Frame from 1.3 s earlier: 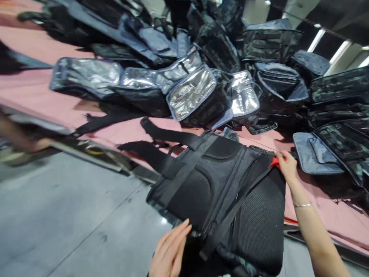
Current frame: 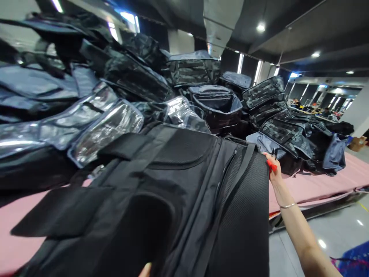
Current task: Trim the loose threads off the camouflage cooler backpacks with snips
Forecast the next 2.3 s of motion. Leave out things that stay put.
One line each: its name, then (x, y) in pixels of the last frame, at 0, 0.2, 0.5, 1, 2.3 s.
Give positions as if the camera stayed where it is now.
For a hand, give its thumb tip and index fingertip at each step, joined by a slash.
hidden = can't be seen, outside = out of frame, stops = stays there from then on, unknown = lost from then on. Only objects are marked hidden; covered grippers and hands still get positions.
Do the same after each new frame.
camouflage cooler backpack: (173, 202) (189, 185) (175, 185) (172, 181) (170, 180)
red thread snips: (272, 164) (257, 187) (222, 216) (230, 206) (237, 186)
right hand: (267, 157)/(262, 156) (255, 173)/(249, 173) (219, 206)/(211, 205) (225, 198)/(218, 197) (232, 186)/(232, 184)

